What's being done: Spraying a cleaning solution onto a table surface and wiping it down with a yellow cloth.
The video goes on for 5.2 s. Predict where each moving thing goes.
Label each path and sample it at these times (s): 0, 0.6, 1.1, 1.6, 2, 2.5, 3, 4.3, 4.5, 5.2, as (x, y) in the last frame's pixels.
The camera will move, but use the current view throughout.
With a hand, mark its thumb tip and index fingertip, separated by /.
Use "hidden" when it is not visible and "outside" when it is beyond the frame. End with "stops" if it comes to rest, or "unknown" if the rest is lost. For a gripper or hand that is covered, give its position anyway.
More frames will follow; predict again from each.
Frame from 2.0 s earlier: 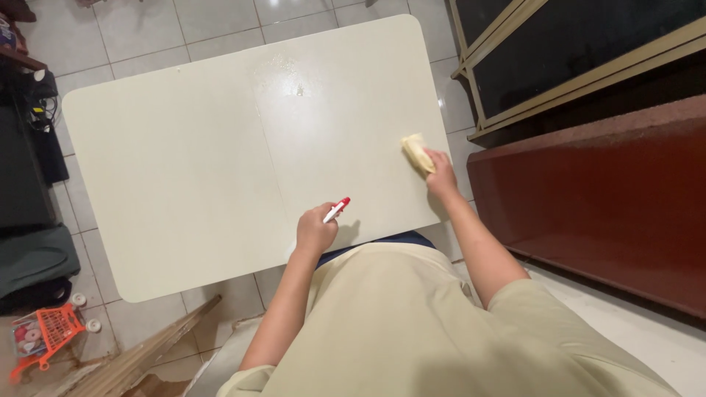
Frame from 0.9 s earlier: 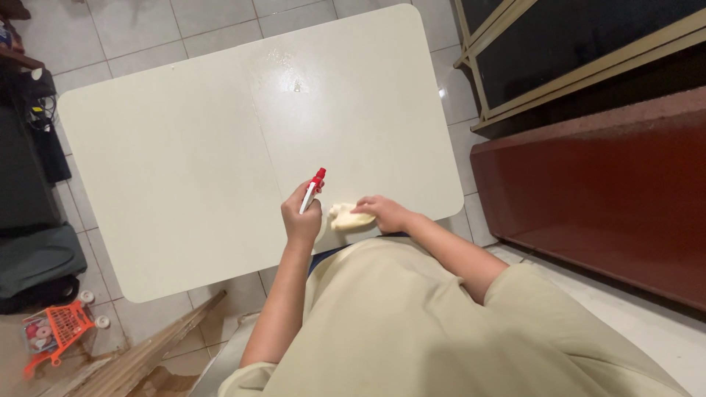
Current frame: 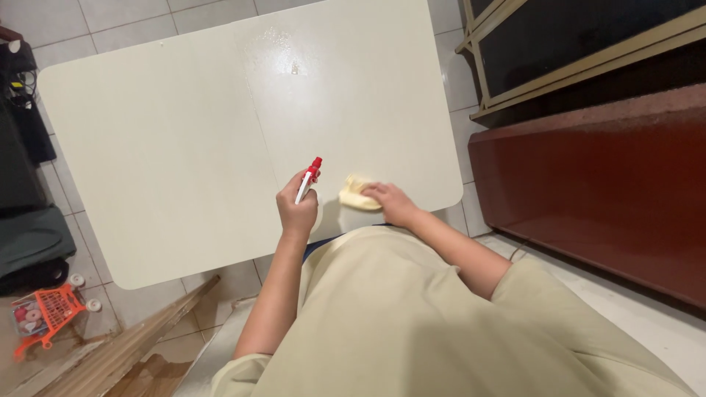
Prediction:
white spray bottle with red nozzle: (306, 187) (303, 192) (305, 190) (305, 190) (304, 192) (302, 191) (299, 189) (289, 186) (290, 187) (299, 189)
yellow cloth: (359, 194) (419, 134) (384, 193) (386, 163) (371, 137) (333, 210) (348, 146) (324, 226) (327, 228) (377, 130)
left hand: (307, 194)/(316, 172) (304, 198)/(312, 175) (304, 196)/(313, 172) (306, 199)/(313, 173) (304, 200)/(311, 172) (302, 198)/(307, 167) (299, 196)/(304, 167) (288, 188)/(289, 160) (291, 189)/(291, 161) (298, 192)/(301, 166)
right hand: (388, 206)/(363, 195) (440, 156)/(426, 137) (412, 207)/(393, 198) (404, 179)/(392, 159) (382, 164)/(378, 132) (352, 213)/(329, 215) (370, 165)/(352, 140) (344, 218)/(323, 223) (350, 222)/(329, 228) (399, 152)/(382, 132)

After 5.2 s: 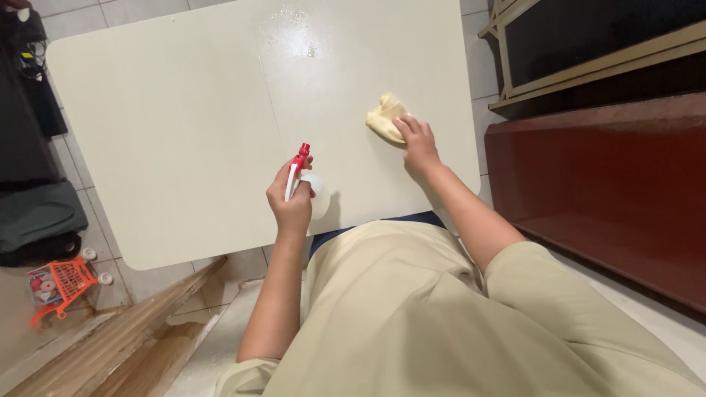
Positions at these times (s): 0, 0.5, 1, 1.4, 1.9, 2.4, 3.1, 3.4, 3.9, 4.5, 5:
white spray bottle with red nozzle: (304, 183) (310, 181) (314, 182) (330, 186) (337, 187) (321, 175) (316, 177) (314, 176) (313, 179) (302, 188) (296, 196)
yellow cloth: (387, 120) (359, 174) (356, 208) (407, 136) (424, 117) (368, 176) (405, 139) (399, 141) (363, 190) (368, 148) (356, 149)
left hand: (304, 186)/(308, 159) (310, 185)/(313, 156) (312, 188)/(319, 160) (329, 194)/(347, 179) (339, 190)/(348, 183) (320, 183)/(332, 158) (315, 184)/(327, 159) (315, 184)/(325, 156) (313, 187)/(322, 160) (301, 191)/(303, 164) (297, 197)/(297, 168)
right hand: (410, 144)/(393, 123) (388, 187)/(366, 177) (384, 203)/(360, 204) (424, 153)/(411, 132) (431, 119)/(430, 116) (394, 194)/(373, 181) (430, 161)/(410, 138) (422, 168)/(404, 147) (391, 199)/(369, 196) (387, 168)/(374, 146) (372, 176)/(363, 146)

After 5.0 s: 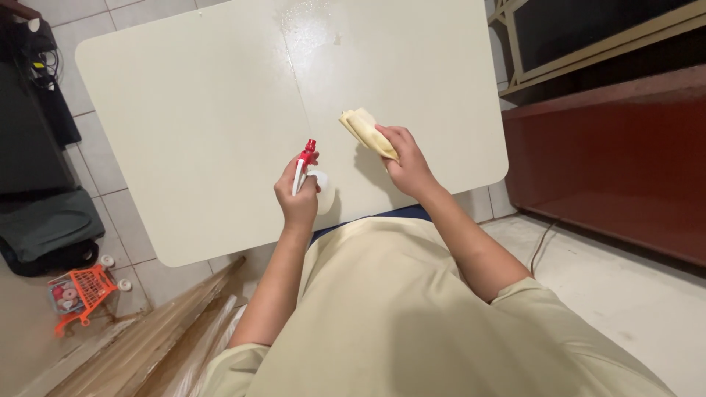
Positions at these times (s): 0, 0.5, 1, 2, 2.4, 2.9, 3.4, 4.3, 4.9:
white spray bottle with red nozzle: (310, 179) (314, 176) (317, 174) (293, 169) (277, 171) (276, 166) (285, 160) (271, 150) (265, 147)
yellow cloth: (367, 132) (368, 131) (374, 133) (355, 132) (346, 133) (343, 128) (357, 122) (362, 76) (321, 57)
left hand: (310, 179)/(311, 151) (314, 177)/(313, 147) (317, 177)/(310, 148) (294, 171)/(289, 141) (279, 171)/(275, 141) (278, 167)/(274, 138) (285, 159)/(283, 133) (273, 154)/(280, 149) (262, 147)/(274, 129)
right hand: (384, 159)/(375, 129) (385, 158)/(375, 126) (393, 157)/(379, 126) (371, 159)/(360, 126) (361, 161)/(351, 128) (359, 155)/(350, 123) (374, 146)/(364, 118) (367, 102)/(371, 76) (332, 100)/(320, 58)

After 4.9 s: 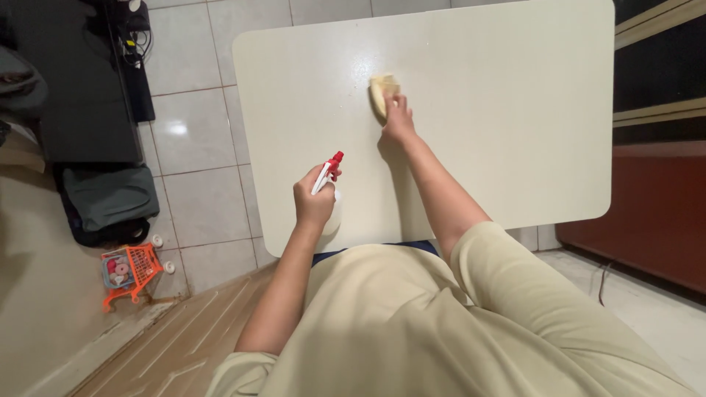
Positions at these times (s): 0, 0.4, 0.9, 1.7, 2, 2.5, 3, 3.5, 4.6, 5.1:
yellow cloth: (383, 94) (346, 164) (365, 174) (371, 162) (349, 215) (423, 94) (357, 113) (342, 220) (354, 154) (356, 192)
left hand: (324, 186)/(337, 170) (320, 187)/(330, 164) (322, 187)/(330, 159) (322, 185)/(328, 158) stops
right hand: (387, 135)/(381, 94) (364, 183)/(348, 166) (384, 191)/(374, 175) (392, 189)/(380, 169) (374, 227)/(351, 217) (428, 122)/(433, 93) (371, 138)/(359, 113) (362, 227)/(340, 219) (373, 173)/(359, 154) (374, 198)/(353, 184)

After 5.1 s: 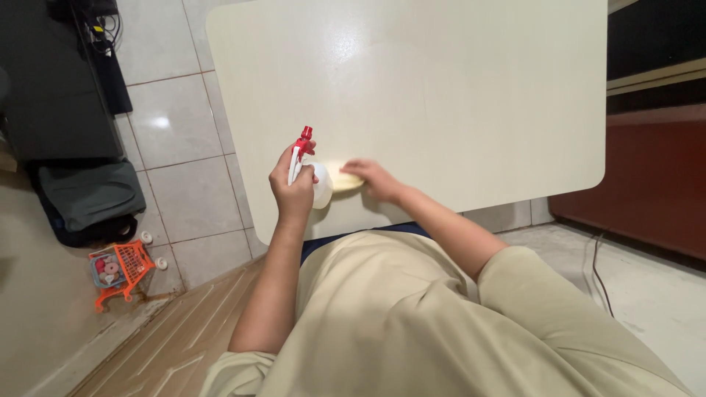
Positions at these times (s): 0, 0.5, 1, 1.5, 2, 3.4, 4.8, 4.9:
yellow cloth: (344, 178) (378, 77) (330, 176) (367, 152) (402, 88) (337, 203) (364, 150) (387, 114)
left hand: (307, 169)/(307, 140) (306, 172)/(308, 144) (306, 171)/(308, 143) (309, 179)/(320, 159) (311, 176)/(318, 162) (314, 159)/(310, 131) stops
right hand: (363, 182)/(340, 170) (388, 88)/(385, 78) (347, 185)/(329, 175) (384, 170)/(373, 148) (410, 112)/(413, 86) (357, 207)/(338, 195) (385, 164)/(374, 148) (408, 137)/(399, 112)

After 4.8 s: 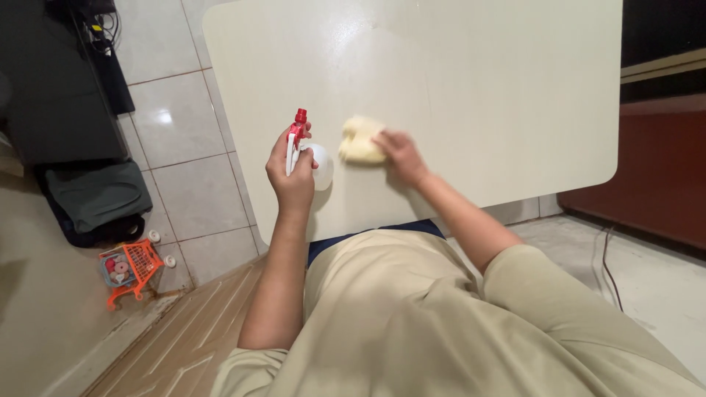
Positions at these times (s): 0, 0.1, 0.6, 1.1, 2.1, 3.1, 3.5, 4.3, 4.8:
white spray bottle with red nozzle: (306, 152) (306, 152) (311, 153) (312, 152) (321, 154) (315, 158) (320, 159) (331, 177) (335, 180)
yellow cloth: (362, 141) (384, 104) (368, 121) (352, 211) (364, 99) (410, 103) (381, 140) (413, 127) (418, 95)
left hand: (307, 152)/(301, 122) (308, 151)/(300, 122) (311, 153)/(305, 123) (313, 153)/(308, 124) (321, 154)/(317, 125) (317, 156)/(312, 129) (323, 158)/(318, 132) (327, 187)/(345, 170) (333, 185)/(342, 178)
right hand: (384, 155)/(372, 138) (406, 127)/(396, 102) (388, 141)/(372, 121) (375, 213)/(357, 210) (381, 118)/(368, 95) (424, 132)/(419, 108) (402, 162)/(388, 144) (427, 148)/(422, 132) (427, 123)/(424, 98)

